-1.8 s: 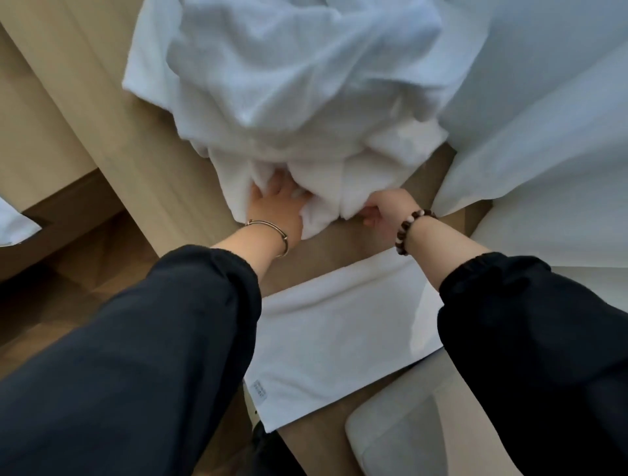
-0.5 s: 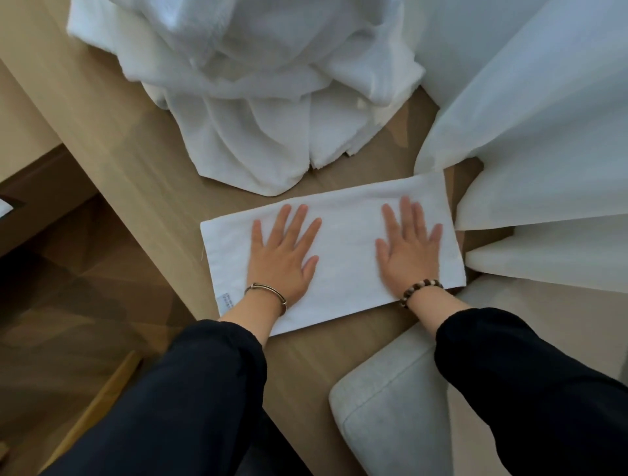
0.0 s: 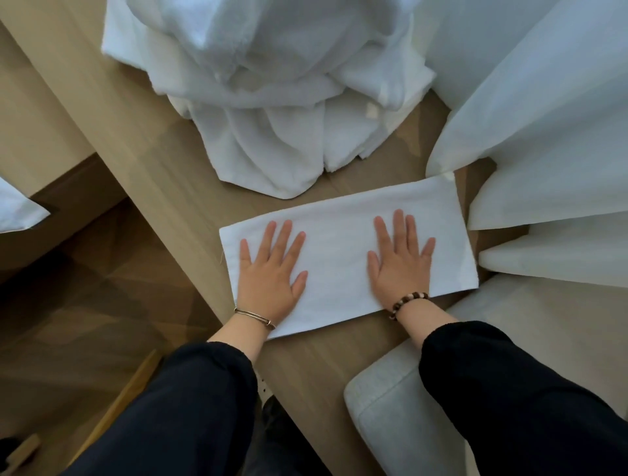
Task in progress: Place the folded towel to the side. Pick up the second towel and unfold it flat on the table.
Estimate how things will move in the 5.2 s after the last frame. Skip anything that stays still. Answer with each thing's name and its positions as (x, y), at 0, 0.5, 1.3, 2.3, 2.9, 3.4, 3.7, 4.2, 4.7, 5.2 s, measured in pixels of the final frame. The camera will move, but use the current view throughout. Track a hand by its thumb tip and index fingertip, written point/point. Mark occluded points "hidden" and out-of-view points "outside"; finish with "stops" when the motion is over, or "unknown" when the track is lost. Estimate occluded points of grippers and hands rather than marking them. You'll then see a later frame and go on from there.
white hand towel: (265, 27) (265, 27) (264, 39) outside hidden hidden hidden hidden hidden hidden
left hand: (304, 267)/(298, 228) (323, 208)/(331, 130) outside unknown
right hand: (372, 252)/(382, 217) (386, 160)/(415, 95) outside unknown

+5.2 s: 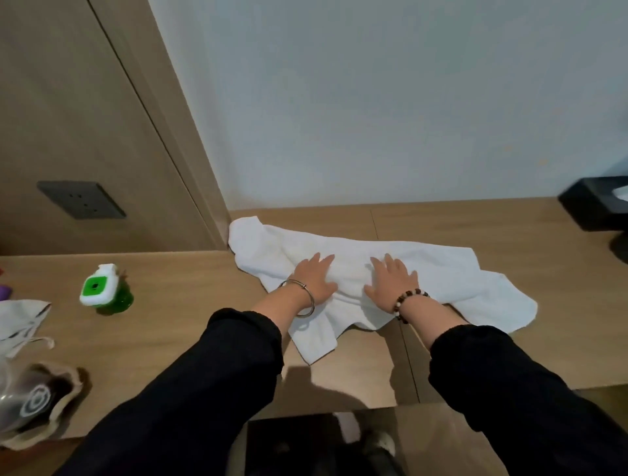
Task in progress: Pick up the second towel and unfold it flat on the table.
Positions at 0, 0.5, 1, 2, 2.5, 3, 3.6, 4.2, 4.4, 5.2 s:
white hand towel: (358, 275) (386, 259) (387, 261) (426, 324) (415, 296) (427, 309) (426, 311) (421, 301) (423, 302) (442, 321)
left hand: (335, 281)/(330, 252) (375, 275)/(361, 252) (373, 272)/(358, 246) (409, 341)/(406, 311) (414, 340)/(408, 315) (399, 342)/(387, 339) (462, 336)/(454, 307) (445, 336)/(447, 324) (436, 336)/(444, 334) (447, 343)/(442, 330)
right hand: (365, 282)/(373, 256) (389, 278)/(385, 253) (388, 273)/(382, 250) (494, 310)/(501, 320) (477, 281)/(468, 259) (506, 295)/(512, 288) (532, 292)/(527, 298) (558, 248)/(554, 241) (526, 257)/(538, 233) (499, 318)/(490, 310)

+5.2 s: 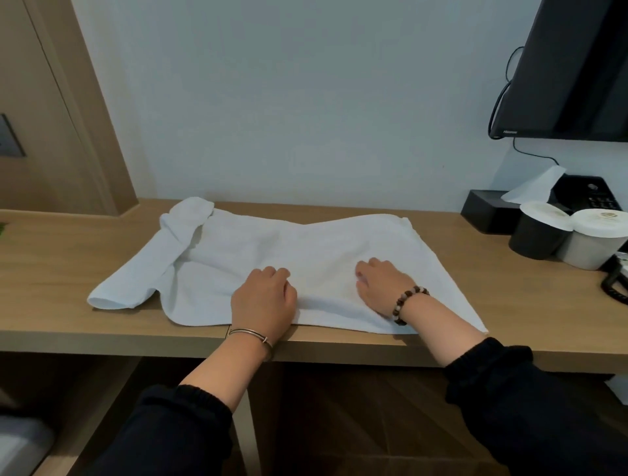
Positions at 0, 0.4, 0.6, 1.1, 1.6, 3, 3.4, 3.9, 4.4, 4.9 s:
white hand towel: (289, 267) (311, 274) (319, 265) (344, 267) (327, 268) (260, 276) (236, 274) (268, 259) (284, 273) (278, 265)
left hand: (284, 281)/(286, 274) (277, 275)/(271, 255) (273, 277)/(273, 257) (177, 284)/(177, 264) (150, 278)/(150, 289) (144, 283)/(143, 263) (142, 285)/(145, 266) (104, 281)/(102, 264) (218, 265)/(208, 242) (217, 265)/(206, 246)
right hand: (358, 273)/(357, 275) (335, 288)/(336, 272) (354, 272)/(354, 255) (249, 283)/(257, 263) (252, 283)/(257, 264) (207, 232)/(215, 234) (160, 203)/(170, 188) (172, 262)/(179, 248) (249, 243)/(258, 237) (281, 243)/(290, 231)

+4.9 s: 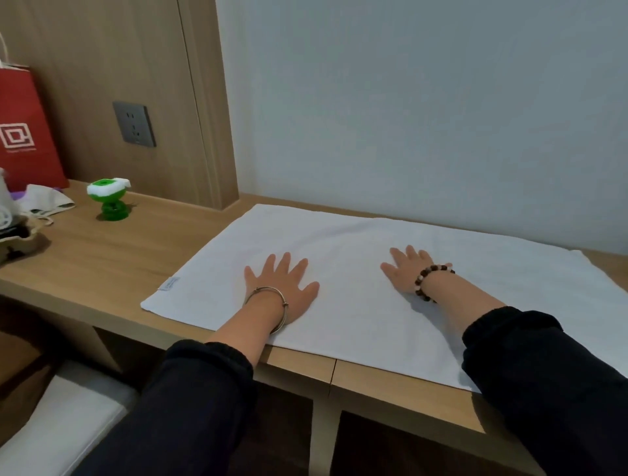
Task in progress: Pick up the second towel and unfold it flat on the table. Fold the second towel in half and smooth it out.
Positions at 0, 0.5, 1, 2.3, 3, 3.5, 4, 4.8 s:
white hand towel: (378, 290) (408, 292) (410, 290) (398, 296) (417, 310) (399, 297) (398, 289) (444, 311)
left hand: (314, 280)/(303, 256) (375, 286)/(374, 259) (390, 295)/(383, 270) (362, 231)/(357, 216) (382, 243)/(372, 225) (352, 266)/(349, 249) (242, 272)/(238, 256) (341, 232)/(332, 240)
right hand: (384, 264)/(392, 249) (415, 299)/(411, 277) (480, 310)/(478, 286) (406, 248)/(412, 234) (476, 253)/(485, 243) (389, 261)/(394, 246) (337, 278)/(339, 257) (435, 244)/(436, 236)

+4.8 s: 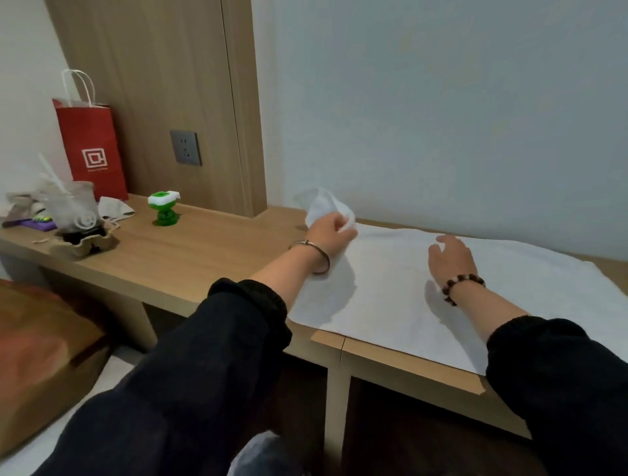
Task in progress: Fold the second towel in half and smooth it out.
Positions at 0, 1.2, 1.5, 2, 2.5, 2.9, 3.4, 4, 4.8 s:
white hand towel: (442, 299) (414, 326) (419, 314) (425, 302) (439, 322) (430, 313) (430, 282) (435, 302) (436, 281)
left hand: (353, 231)/(344, 237) (392, 294)/(385, 271) (398, 272)/(394, 255) (374, 236)/(398, 224) (370, 280)/(392, 271) (383, 301)/(386, 280) (369, 281)/(387, 261) (350, 299)/(366, 296) (344, 289)/(357, 278)
right hand: (435, 244)/(438, 238) (456, 291)/(449, 264) (460, 278)/(455, 259) (488, 246)/(477, 235) (529, 303)/(503, 283) (496, 320)/(486, 296) (507, 293)/(482, 272) (540, 336)/(502, 306) (530, 327)/(502, 294)

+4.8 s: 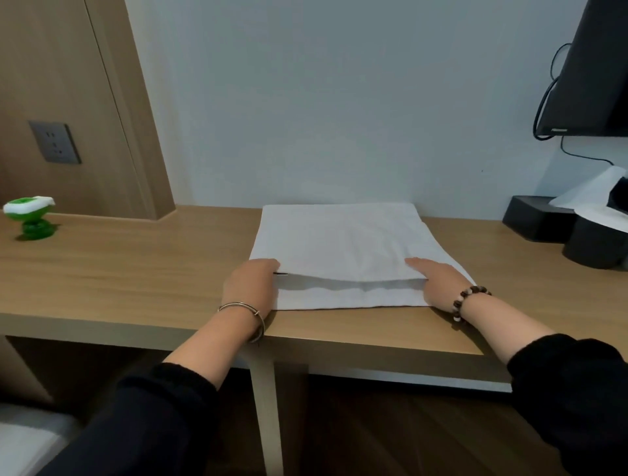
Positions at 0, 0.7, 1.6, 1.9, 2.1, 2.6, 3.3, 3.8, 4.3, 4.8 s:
white hand towel: (348, 253) (357, 267) (353, 265) (355, 263) (367, 269) (363, 268) (365, 271) stops
left hand: (260, 275)/(275, 262) (282, 302)/(296, 284) (296, 296)/(304, 286) (264, 267)/(285, 262) (256, 251)/(283, 241) (256, 305)/(283, 284) (262, 289)/(270, 287) (280, 281)/(277, 287) (269, 277)/(270, 279) (272, 302)/(263, 285)
right hand: (430, 281)/(406, 257) (395, 293)/(371, 267) (401, 293)/(383, 274) (441, 275)/(418, 257) (471, 245)/(441, 221) (468, 311)/(428, 284) (505, 294)/(500, 300) (473, 291)/(466, 289) (483, 281)/(482, 279) (505, 295)/(520, 269)

